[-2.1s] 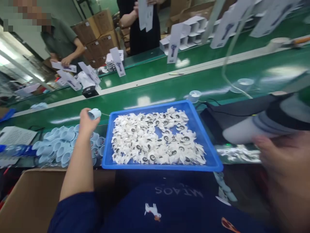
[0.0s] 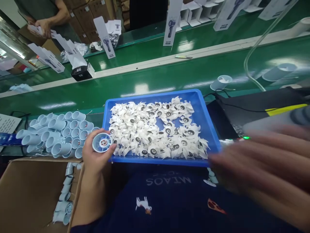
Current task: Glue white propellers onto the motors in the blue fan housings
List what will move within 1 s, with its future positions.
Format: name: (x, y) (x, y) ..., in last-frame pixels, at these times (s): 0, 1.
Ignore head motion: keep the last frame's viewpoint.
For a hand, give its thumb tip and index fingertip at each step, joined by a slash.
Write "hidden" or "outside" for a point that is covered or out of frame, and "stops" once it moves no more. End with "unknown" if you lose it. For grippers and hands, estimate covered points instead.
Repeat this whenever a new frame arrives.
light blue fan housing: (102, 142) (118, 140)
left hand: (116, 143)/(105, 132) (131, 144)/(119, 131)
right hand: (168, 121)/(168, 114) (159, 125)/(159, 124)

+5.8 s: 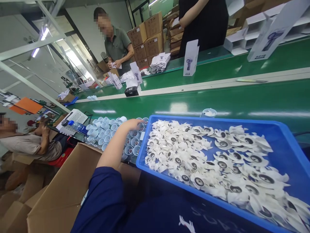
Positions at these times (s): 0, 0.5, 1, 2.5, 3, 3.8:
light blue fan housing: hidden (118, 117) (240, 180) (170, 149) (174, 153) (195, 164)
white propeller: hidden hidden hidden hidden (215, 142) (205, 168)
left hand: (141, 127)/(142, 121) (121, 119)/(117, 111) (251, 207)/(240, 166) (176, 163)/(168, 142) (184, 167)/(172, 144) (205, 180)/(200, 158)

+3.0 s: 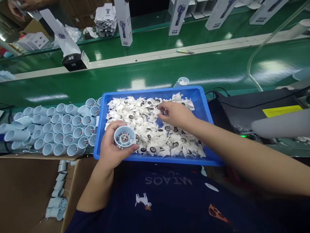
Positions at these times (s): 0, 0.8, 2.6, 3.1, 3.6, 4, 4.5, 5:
glue dispenser with translucent white nozzle: (288, 124) (288, 124) outside outside (286, 108) (267, 118) stops
light blue fan housing: (124, 137) (146, 141) (147, 83) stops
light blue fan housing: hidden hidden (153, 135) (181, 153) (164, 147) (99, 138) (116, 143) (139, 143)
white propeller: (162, 111) (155, 138) (148, 82) stops
left hand: (138, 146)/(125, 126) (156, 150)/(150, 132) (148, 144)/(155, 122) (205, 160)/(187, 147) (171, 161)/(168, 129) (112, 143)/(96, 122) (133, 148)/(121, 128) (145, 153)/(140, 130)
right hand: (159, 116)/(158, 114) (157, 144)/(154, 137) unknown

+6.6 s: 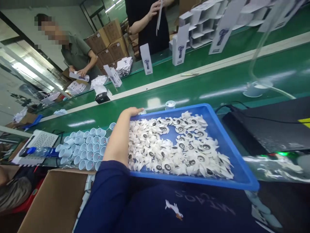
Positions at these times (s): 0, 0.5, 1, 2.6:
glue dispenser with translucent white nozzle: hidden hidden (255, 115) (298, 133)
light blue fan housing: (141, 112) (149, 111) stops
light blue fan housing: hidden (105, 120) (170, 160) (136, 152)
left hand: (141, 107)/(138, 105) (112, 122)/(108, 116) (178, 170)/(171, 147) (145, 162)/(137, 143)

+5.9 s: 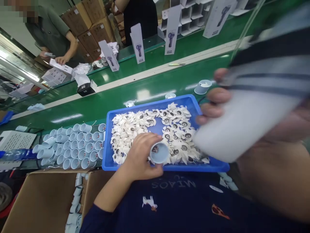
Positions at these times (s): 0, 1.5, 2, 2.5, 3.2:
glue dispenser with translucent white nozzle: (259, 94) (232, 132) stops
light blue fan housing: (159, 153) (115, 148) (111, 153) (111, 151) (125, 155)
left hand: (163, 162)/(165, 137) (128, 152)/(117, 138) (128, 154)/(119, 141) (129, 153)/(120, 139) (142, 159)/(137, 141)

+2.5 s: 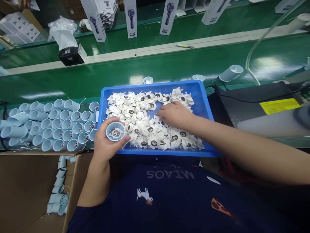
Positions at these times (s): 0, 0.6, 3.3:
light blue fan housing: (115, 131) (137, 137) (137, 67)
white propeller: hidden (162, 128) (138, 65)
left hand: (129, 136)/(118, 120) (143, 143)/(142, 123) (157, 143)/(151, 116)
right hand: (163, 117)/(160, 117) (165, 129)/(155, 128) unknown

